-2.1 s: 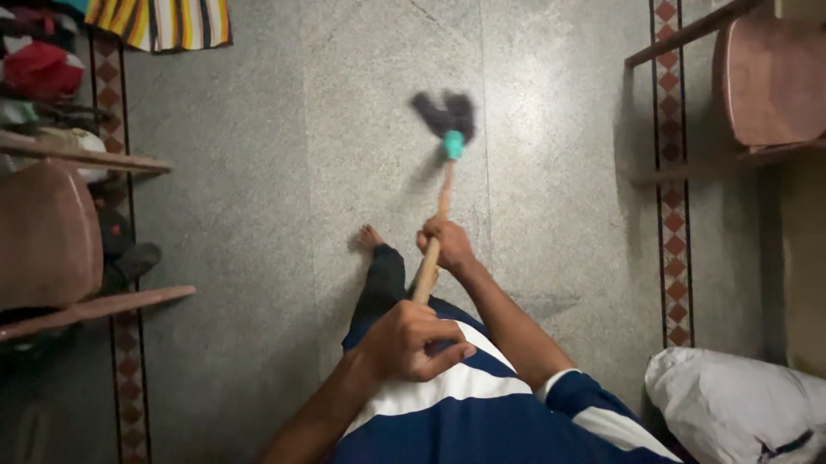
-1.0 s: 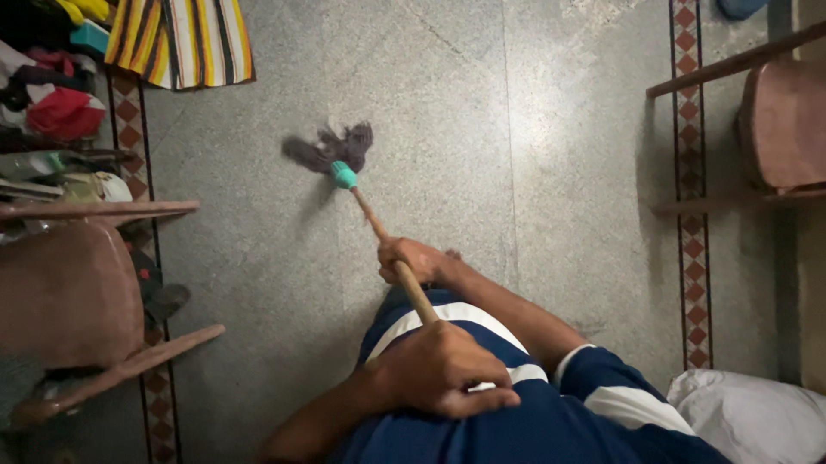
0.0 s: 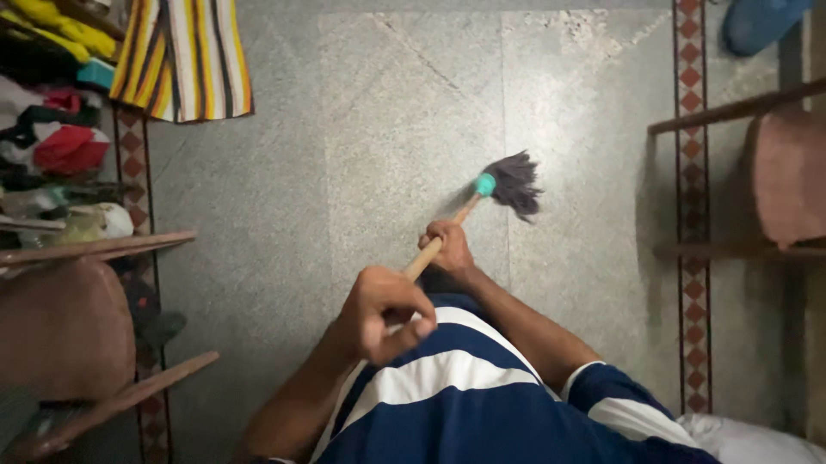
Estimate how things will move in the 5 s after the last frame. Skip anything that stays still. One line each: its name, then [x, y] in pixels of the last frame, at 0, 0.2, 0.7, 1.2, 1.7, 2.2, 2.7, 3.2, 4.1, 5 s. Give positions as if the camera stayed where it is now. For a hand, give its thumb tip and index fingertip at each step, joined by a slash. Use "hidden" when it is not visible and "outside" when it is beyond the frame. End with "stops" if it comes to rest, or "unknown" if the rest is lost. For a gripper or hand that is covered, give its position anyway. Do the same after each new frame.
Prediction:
string mop with wooden handle: [462, 214] [425, 192] [396, 169] [491, 107] [376, 33] outside outside outside outside outside
left hand: [431, 329]/[424, 325] [478, 358]/[464, 345] [555, 290]/[529, 290] [524, 214]/[504, 212] [403, 101]/[391, 103] [443, 28]/[424, 39] outside outside outside outside
right hand: [421, 241]/[435, 246] [404, 232]/[414, 233] [396, 225]/[404, 224] [460, 166]/[469, 168] [367, 130]/[376, 128] [357, 93]/[363, 92] [461, 35]/[472, 44] [400, 12]/[407, 12] outside outside

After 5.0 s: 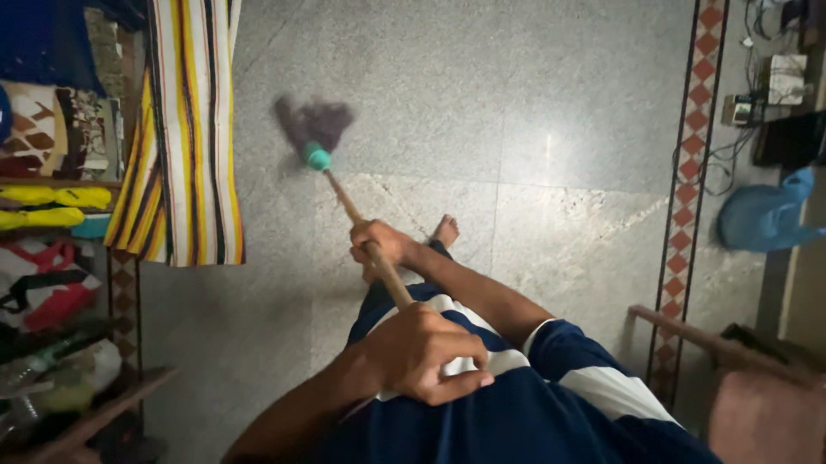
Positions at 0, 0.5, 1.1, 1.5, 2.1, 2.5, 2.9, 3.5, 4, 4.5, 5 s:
string mop with wooden handle: [352, 213] [439, 142] [470, 80] [358, 8] outside outside outside outside outside outside outside
left hand: [490, 387]/[477, 372] [528, 295]/[517, 297] [429, 125]/[430, 137] [390, 95]/[398, 113] outside outside outside outside outside outside outside
right hand: [363, 269]/[371, 255] [425, 197]/[435, 199] [439, 140]/[453, 146] [362, 103]/[377, 101] [409, 26]/[423, 27] [501, 15]/[516, 18] outside outside outside outside outside

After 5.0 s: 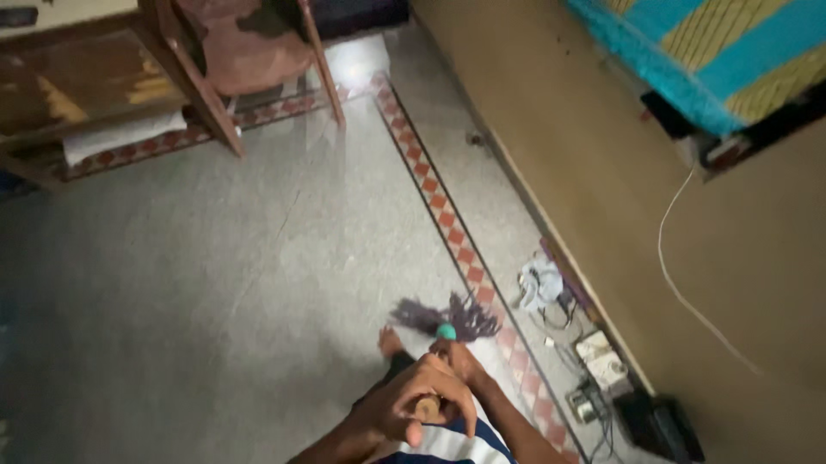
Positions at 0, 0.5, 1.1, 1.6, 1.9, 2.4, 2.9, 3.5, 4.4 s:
string mop with wooden handle: [443, 351] [397, 195] [391, 153] [431, 77] [425, 64] outside outside outside outside
left hand: [401, 438]/[462, 431] [428, 319]/[430, 317] [442, 161]/[432, 170] [506, 65]/[501, 85] [514, 16]/[512, 39] outside outside outside outside
right hand: [430, 365]/[432, 353] [394, 236]/[396, 234] [402, 196]/[402, 162] [450, 115]/[437, 91] [431, 112]/[417, 104] [415, 8]/[392, 20] outside outside outside

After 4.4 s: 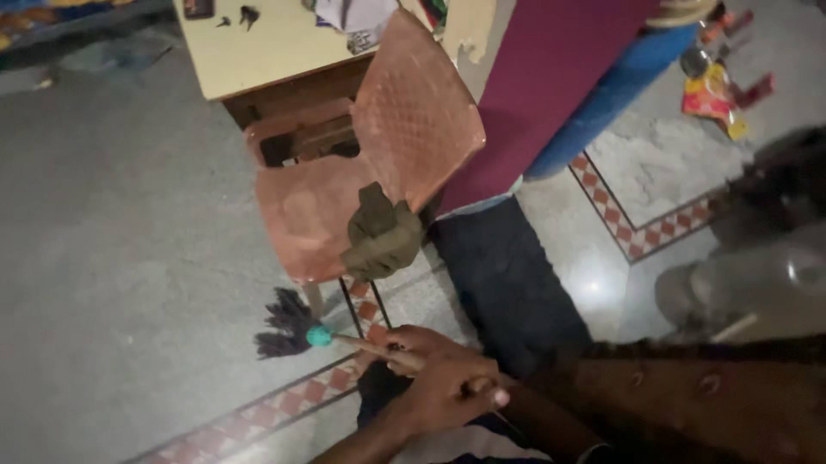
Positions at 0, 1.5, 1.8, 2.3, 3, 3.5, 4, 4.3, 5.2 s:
string mop with wooden handle: [369, 347] [368, 428] [325, 429] [256, 396] [165, 450] outside [12, 421] outside outside
left hand: [505, 393]/[499, 391] outside outside [371, 380]/[375, 388] [307, 356]/[305, 371] [179, 420]/[195, 431] [80, 398]/[93, 412] outside/[21, 317] outside
right hand: [396, 362]/[382, 351] [417, 454]/[397, 444] [373, 437]/[359, 429] [306, 392]/[293, 390] [237, 429]/[246, 430] outside [121, 406]/[113, 399] [86, 321]/[88, 314] [8, 425]/[23, 414]

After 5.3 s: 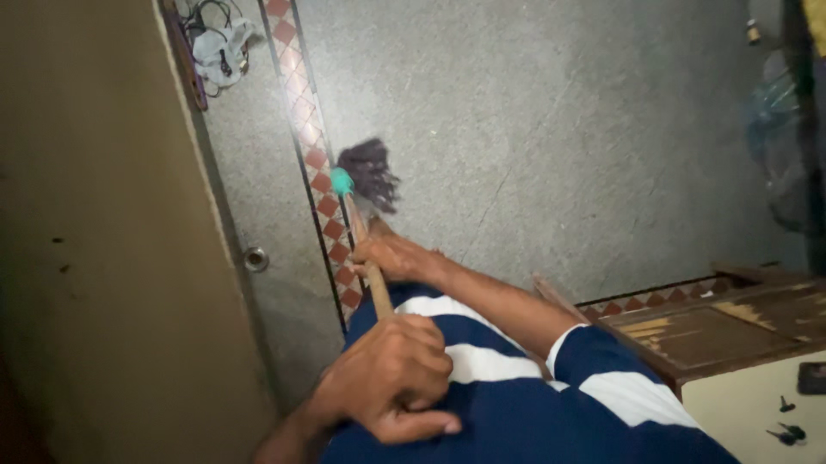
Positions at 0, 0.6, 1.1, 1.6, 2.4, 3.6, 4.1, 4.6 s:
string mop with wooden handle: [359, 232] [440, 133] [407, 55] [351, 19] outside outside [394, 74] [479, 92]
left hand: [455, 432]/[400, 398] [435, 242]/[403, 246] [403, 162]/[373, 175] [560, 74]/[506, 101] outside/[449, 1] outside/[405, 12] [519, 8]/[500, 104] [426, 168]/[451, 213]
right hand: [356, 275]/[368, 268] [427, 172]/[433, 173] [385, 139]/[393, 146] [369, 105]/[369, 102] [458, 12]/[464, 13] [340, 98]/[348, 90] [409, 177]/[406, 174] [466, 174]/[458, 174]

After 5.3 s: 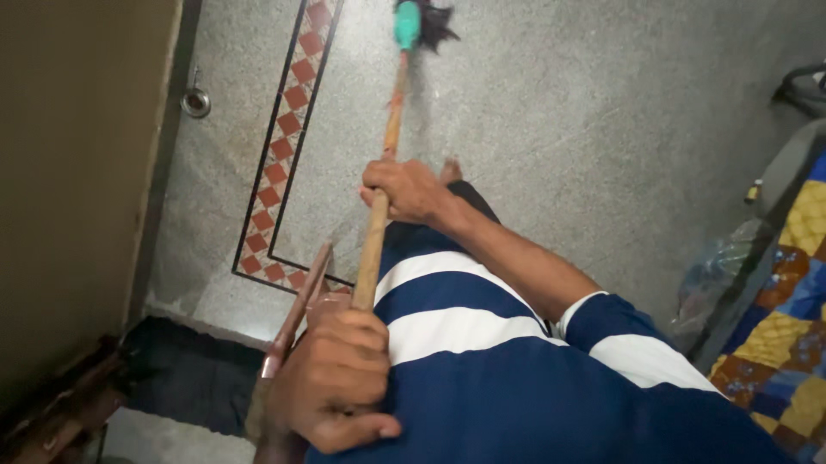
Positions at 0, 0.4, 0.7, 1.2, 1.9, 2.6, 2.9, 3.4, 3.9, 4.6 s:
string mop with wooden handle: [390, 147] [392, 176] [462, 173] [521, 162] [534, 169] [455, 155] [472, 91] [529, 6] outside outside
left hand: [403, 423]/[350, 395] [487, 349]/[447, 350] [521, 339]/[479, 345] [554, 292]/[527, 314] [583, 306]/[554, 326] [598, 290]/[560, 299] [589, 226]/[556, 231] [468, 14]/[442, 34] outside outside
right hand: [362, 196]/[373, 192] [382, 223]/[383, 214] [428, 217]/[428, 212] [474, 196]/[482, 192] [487, 200]/[496, 197] [431, 198]/[432, 192] [443, 142]/[441, 137] [477, 62]/[483, 65] outside outside

